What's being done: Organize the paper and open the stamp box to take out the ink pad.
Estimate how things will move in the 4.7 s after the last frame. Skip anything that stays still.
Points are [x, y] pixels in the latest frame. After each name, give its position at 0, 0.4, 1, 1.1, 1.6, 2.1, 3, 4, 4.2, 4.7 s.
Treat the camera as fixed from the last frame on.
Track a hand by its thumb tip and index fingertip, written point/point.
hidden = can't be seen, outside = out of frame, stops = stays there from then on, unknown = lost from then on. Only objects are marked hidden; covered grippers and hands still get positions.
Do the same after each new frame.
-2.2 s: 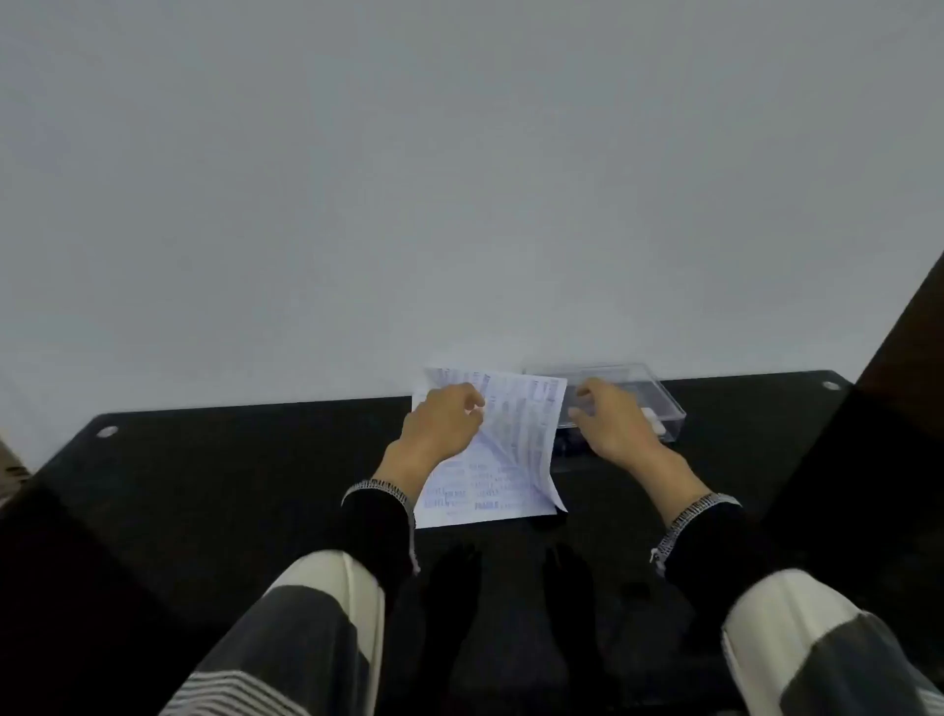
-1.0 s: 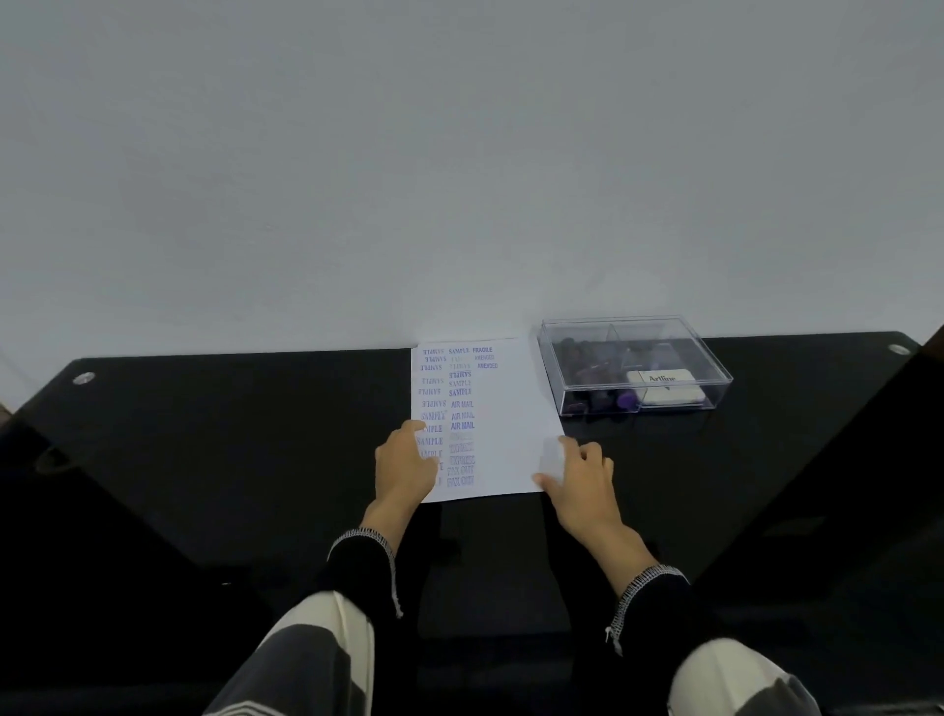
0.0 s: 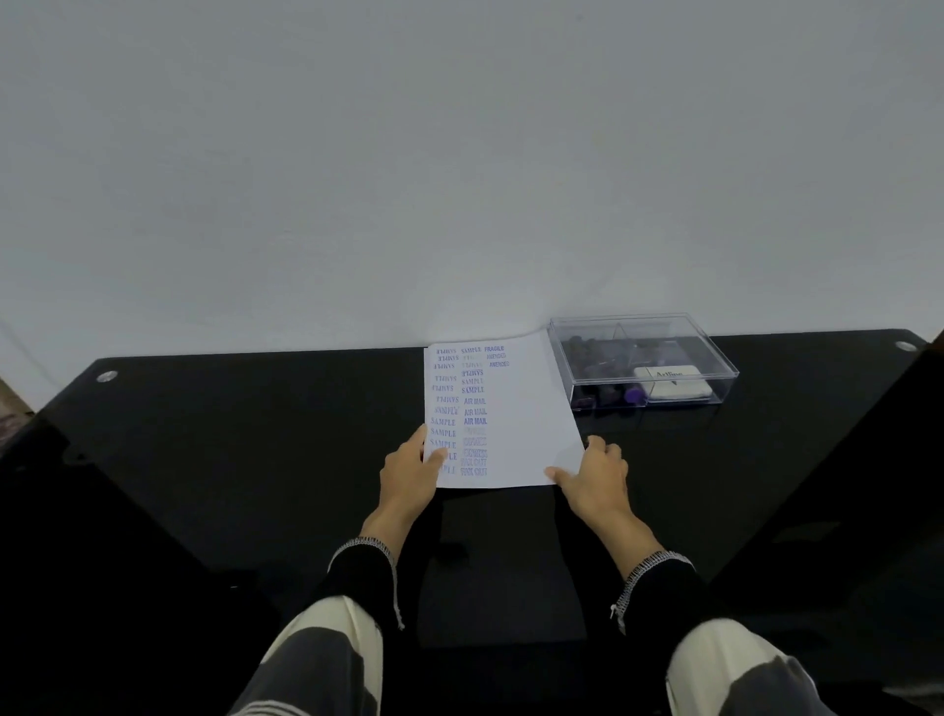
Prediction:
stack of stamped white paper: [497, 409] [494, 416] [499, 438] [497, 445] [496, 471] [498, 468] [490, 484] stops
clear plastic stamp box: [642, 372] [642, 372] [642, 372] [642, 372] [642, 372] [642, 372] [642, 372] [657, 395] [676, 431] [679, 461]
clear plastic lid: [642, 347] [642, 347] [642, 347] [642, 347] [642, 347] [642, 347] [642, 347] [664, 371] [689, 405] [692, 438]
left hand: [441, 447]/[451, 434] [439, 457]/[437, 428] [441, 483]/[448, 465] [438, 490]/[448, 477] [428, 503]/[424, 499] [451, 474]/[439, 453] [561, 461]/[530, 430] [602, 420]/[580, 383] [608, 459]/[588, 419] [563, 494]/[564, 463]
right hand: [551, 466]/[589, 441] [550, 458]/[580, 448] [593, 478]/[578, 474] [594, 489]/[572, 482] [580, 519]/[587, 505] [552, 481]/[564, 443] [645, 431]/[650, 418] [727, 395]/[746, 397] [754, 436]/[778, 434] [775, 471]/[834, 465]

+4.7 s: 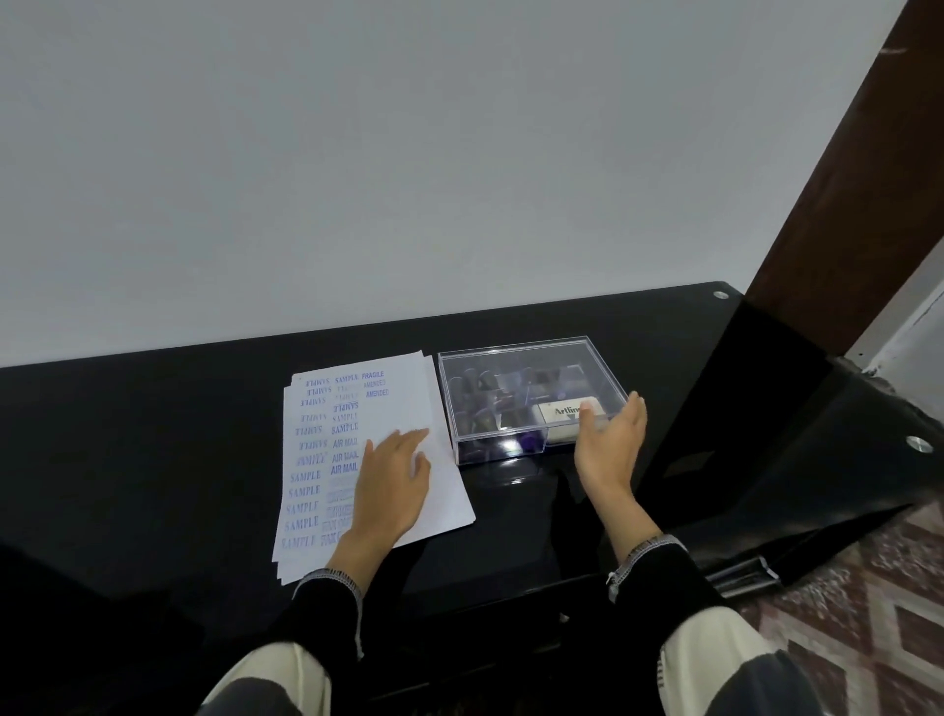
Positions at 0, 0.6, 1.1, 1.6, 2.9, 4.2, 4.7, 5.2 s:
clear plastic lid: [529, 385] [530, 387] [530, 386] [528, 386] [488, 332] stops
left hand: [421, 448]/[424, 422] [394, 476]/[379, 445] [446, 402]/[443, 413] [437, 416]/[448, 416] [441, 361]/[437, 362] [399, 469]/[381, 439] [481, 464]/[441, 410] [469, 440]/[436, 400]
right hand: [590, 404]/[636, 393] [508, 439]/[494, 424] [505, 437]/[490, 429] [591, 406]/[622, 388] [533, 332]/[540, 342] [490, 428]/[484, 443] [559, 415]/[584, 405] [540, 395]/[577, 386]

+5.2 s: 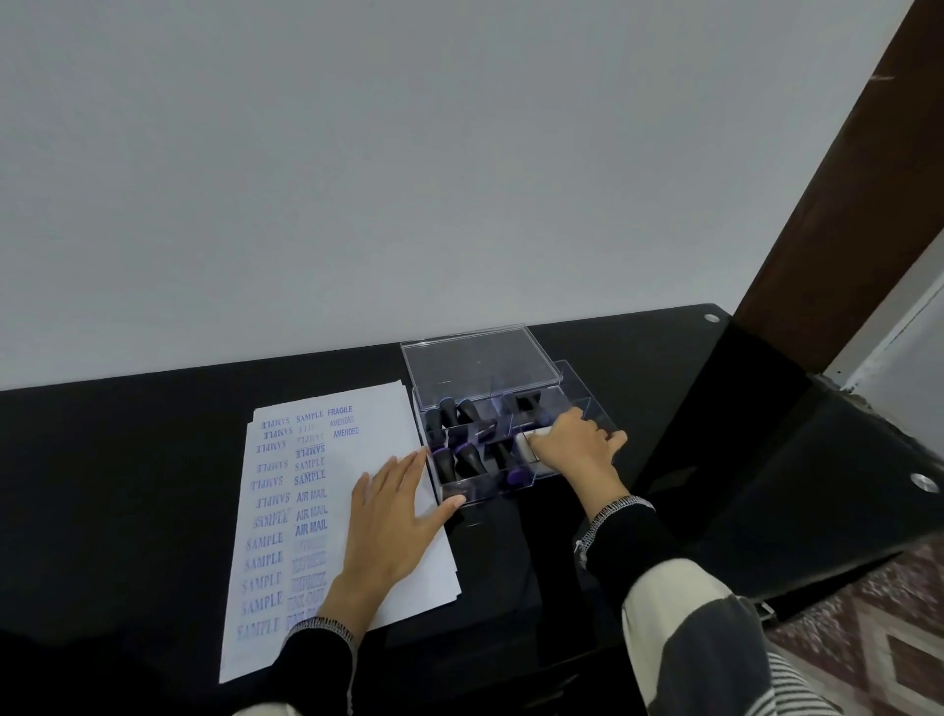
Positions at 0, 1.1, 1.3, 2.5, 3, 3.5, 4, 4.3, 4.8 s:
Artline ink pad: [553, 446] [561, 439] [551, 434] [502, 537] [501, 534] [501, 535] [371, 499] [352, 509] [361, 499]
left hand: [456, 492]/[418, 441] [453, 489]/[421, 454] [452, 483]/[421, 450] [483, 584]/[462, 501] [481, 574]/[457, 501] [481, 580]/[459, 502] [338, 492]/[345, 482] [310, 506]/[326, 496] [303, 535]/[316, 489]
right hand: [533, 433]/[572, 423] [574, 440]/[582, 431] [566, 430]/[575, 420] [493, 565]/[515, 494] [507, 564]/[513, 494] [500, 573]/[511, 500] [363, 515]/[370, 492] [346, 511]/[339, 517] [413, 440]/[395, 462]

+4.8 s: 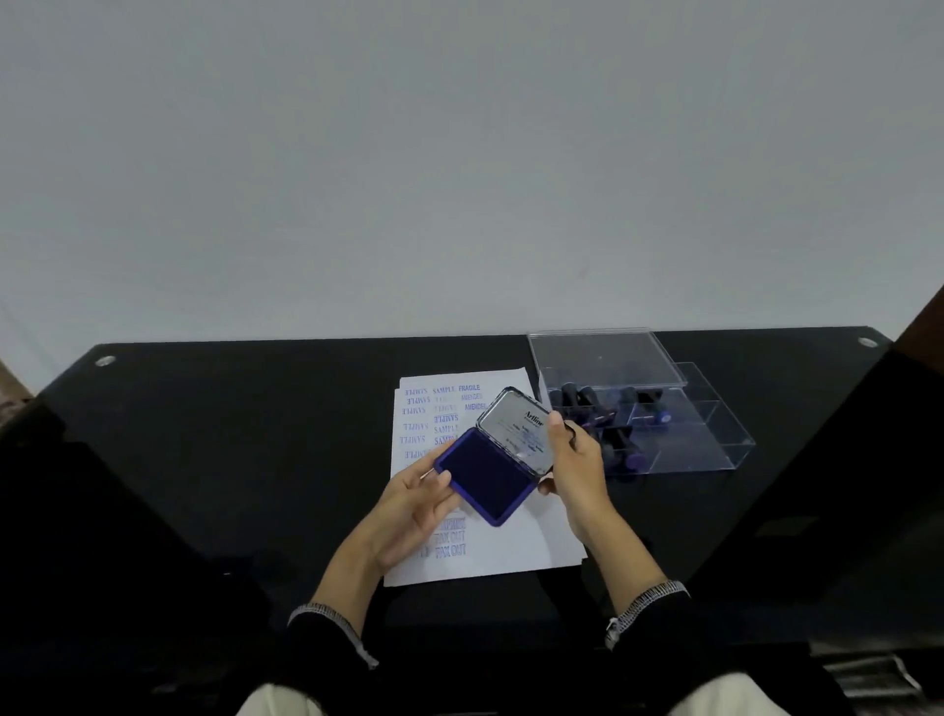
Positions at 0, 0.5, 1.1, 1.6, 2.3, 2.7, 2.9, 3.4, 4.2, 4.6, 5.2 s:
Artline ink pad: [499, 461] [574, 464] [655, 547] [631, 540] [637, 541] [633, 534] stops
left hand: [457, 478]/[464, 445] [525, 483]/[518, 447] [591, 554]/[553, 479] [584, 546]/[553, 479] [583, 548]/[554, 481] [576, 536]/[551, 481] [514, 484]/[506, 460] [419, 474]/[403, 451] [416, 468]/[404, 442] [426, 427]/[432, 413] [428, 404]/[386, 385]
right hand: [553, 413]/[532, 432] [621, 446]/[605, 440] [703, 511]/[683, 515] [664, 503]/[666, 498] [622, 594]/[659, 483] [619, 585]/[651, 477] [598, 532]/[625, 472] [535, 494]/[560, 485] [536, 482]/[553, 462] [490, 536]/[496, 496] [509, 481]/[550, 459]

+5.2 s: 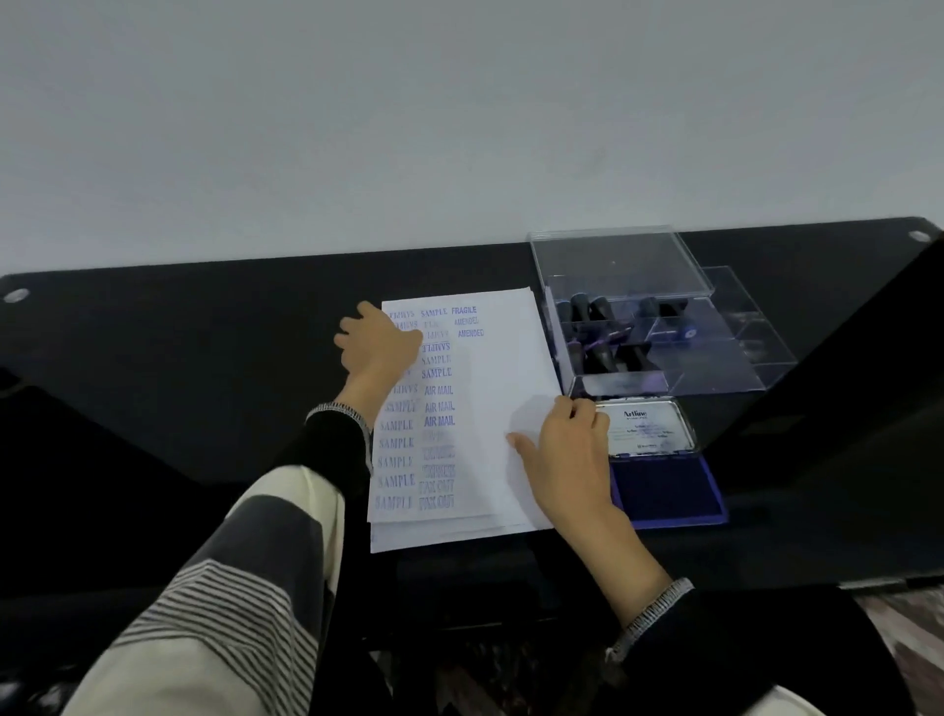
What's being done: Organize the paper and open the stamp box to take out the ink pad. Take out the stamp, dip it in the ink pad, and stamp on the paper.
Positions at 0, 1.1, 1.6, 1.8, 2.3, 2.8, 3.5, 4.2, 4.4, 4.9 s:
stack of stamped white paper: [463, 407] [432, 266] [451, 357] [451, 417] [453, 413] [453, 413] [453, 413] [459, 419] stops
purple-topped rubber stamp: [640, 365] [640, 365] [640, 365] [640, 365] hidden hidden [569, 392] [583, 406] [637, 431] [662, 460]
left hand: [412, 334]/[361, 313] [316, 211]/[310, 204] [361, 364]/[369, 371] [377, 428]/[358, 411] [489, 393]/[476, 374] [490, 400]/[478, 382] [419, 406]/[401, 383] [434, 428]/[422, 397] [491, 447]/[488, 426] [497, 459]/[489, 432]
right hand: [513, 423]/[560, 394] [540, 328]/[537, 300] [550, 407]/[552, 383] [542, 449]/[551, 417] [621, 337]/[611, 344] [633, 346]/[655, 333] [564, 393]/[558, 419] [578, 415]/[573, 421] [629, 424]/[646, 435] [651, 444]/[666, 459]

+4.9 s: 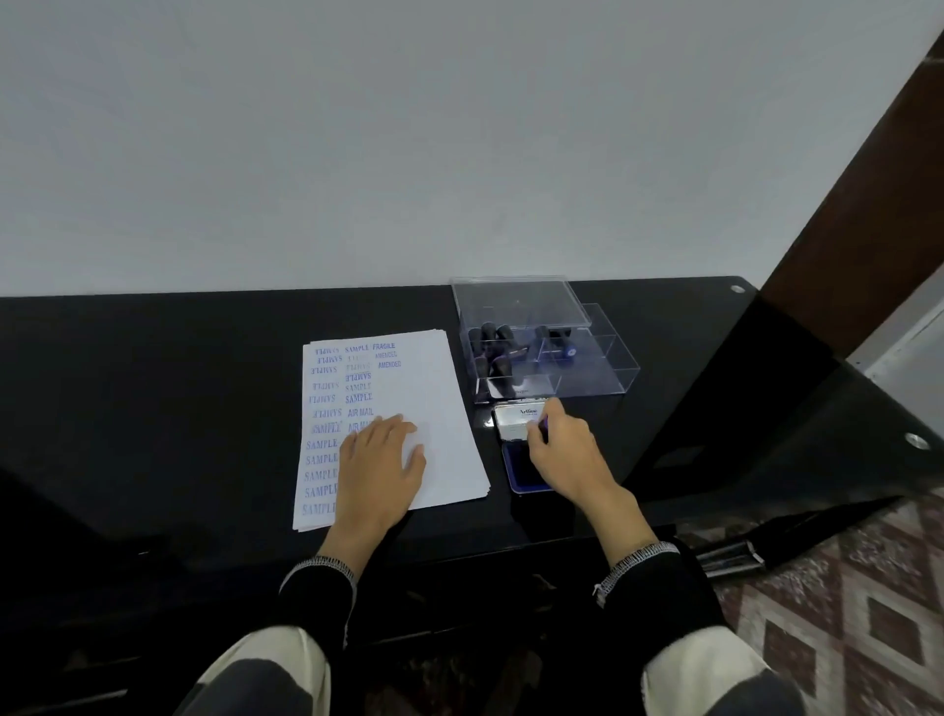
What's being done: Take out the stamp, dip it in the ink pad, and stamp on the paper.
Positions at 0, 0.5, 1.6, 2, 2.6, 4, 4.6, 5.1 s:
purple-topped rubber stamp: [543, 437] [533, 438] [534, 432] [539, 434] [537, 433] [535, 442] [534, 435] [534, 408]
left hand: [416, 444]/[411, 425] [416, 444]/[411, 425] [417, 445]/[410, 428] [438, 450]/[422, 430] [521, 490]/[500, 429] [519, 487]/[503, 432] [519, 487]/[502, 431] [457, 419]/[466, 413]
right hand: [531, 422]/[541, 431] [526, 425]/[532, 427] [521, 419]/[534, 421] [525, 426]/[539, 435] [522, 420]/[532, 433] [525, 428]/[535, 436] [526, 422]/[534, 429] [525, 391]/[533, 407]

